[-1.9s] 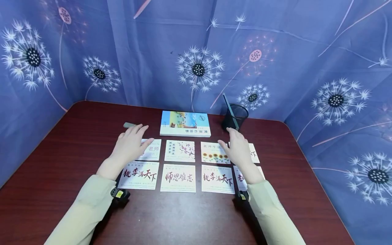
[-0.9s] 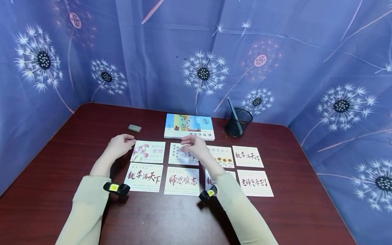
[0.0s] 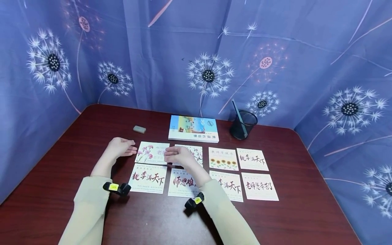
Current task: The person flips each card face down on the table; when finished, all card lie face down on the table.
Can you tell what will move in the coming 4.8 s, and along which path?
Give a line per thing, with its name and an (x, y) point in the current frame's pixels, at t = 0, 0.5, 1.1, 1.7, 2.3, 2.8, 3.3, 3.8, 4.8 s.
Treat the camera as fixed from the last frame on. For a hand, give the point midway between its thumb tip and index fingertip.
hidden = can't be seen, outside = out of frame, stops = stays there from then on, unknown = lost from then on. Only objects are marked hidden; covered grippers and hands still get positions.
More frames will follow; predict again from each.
greeting card with pink carnations: (153, 153) (153, 153) (152, 153) (152, 152) (148, 147) (147, 144) (149, 142) (149, 140) (151, 148)
left hand: (135, 142) (136, 144) (139, 147) (143, 147) (142, 143) (142, 139) (145, 133) (145, 128) (145, 134)

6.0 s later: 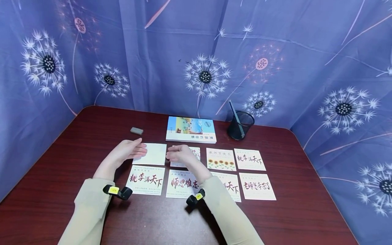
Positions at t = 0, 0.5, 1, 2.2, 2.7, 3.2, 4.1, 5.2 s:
left hand: (146, 143) (153, 143) (165, 144) (168, 147) (167, 147) (167, 148) (172, 152) (175, 145)
right hand: (169, 152) (180, 151) (201, 152) (202, 156) (202, 156) (202, 156) (201, 155) (186, 148)

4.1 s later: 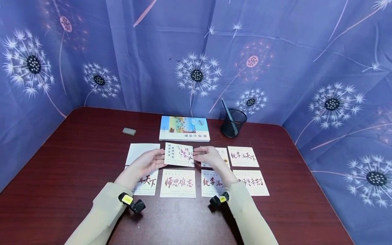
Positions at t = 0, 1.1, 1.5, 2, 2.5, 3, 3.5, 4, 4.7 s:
left hand: (165, 151) (168, 144) (170, 140) (177, 137) (178, 136) (176, 139) (180, 146) stops
right hand: (195, 153) (179, 147) (179, 143) (183, 138) (191, 140) (198, 150) (196, 154) (199, 154) (200, 154)

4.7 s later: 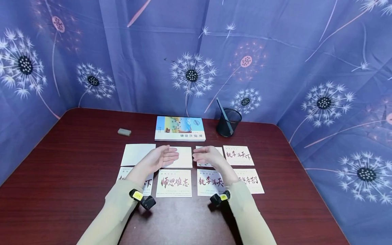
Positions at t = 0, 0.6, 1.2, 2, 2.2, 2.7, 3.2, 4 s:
left hand: (175, 148) (188, 148) (195, 145) (193, 147) (194, 148) (194, 149) (196, 150) (198, 151)
right hand: (196, 153) (214, 149) (224, 149) (224, 153) (224, 153) (224, 152) (224, 152) (214, 151)

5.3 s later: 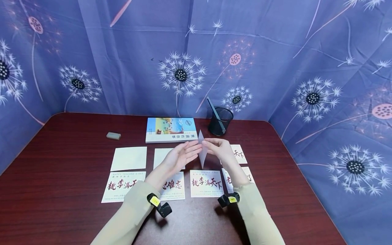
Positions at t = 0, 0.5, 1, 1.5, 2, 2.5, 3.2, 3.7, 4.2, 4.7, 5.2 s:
left hand: (195, 142) (196, 142) (194, 143) (192, 150) (192, 152) (193, 153) (206, 151) (218, 149) stops
right hand: (206, 141) (208, 142) (214, 143) (216, 149) (216, 152) (218, 152) (235, 145) (244, 149) stops

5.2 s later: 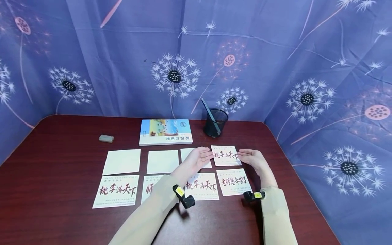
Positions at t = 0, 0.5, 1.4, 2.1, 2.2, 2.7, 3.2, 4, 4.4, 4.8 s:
greeting card with red calligraphy: (226, 156) (227, 154) (227, 153) (229, 153) (228, 153) (228, 148) (228, 145) (227, 147) (227, 153) (228, 155)
left hand: (210, 149) (210, 148) (216, 150) (219, 149) (219, 148) (224, 142) (226, 141) (225, 142) (220, 148) (217, 153)
right hand: (240, 153) (240, 153) (240, 149) (228, 149) (229, 148) (232, 142) (233, 141) (240, 144) (241, 149) (242, 153)

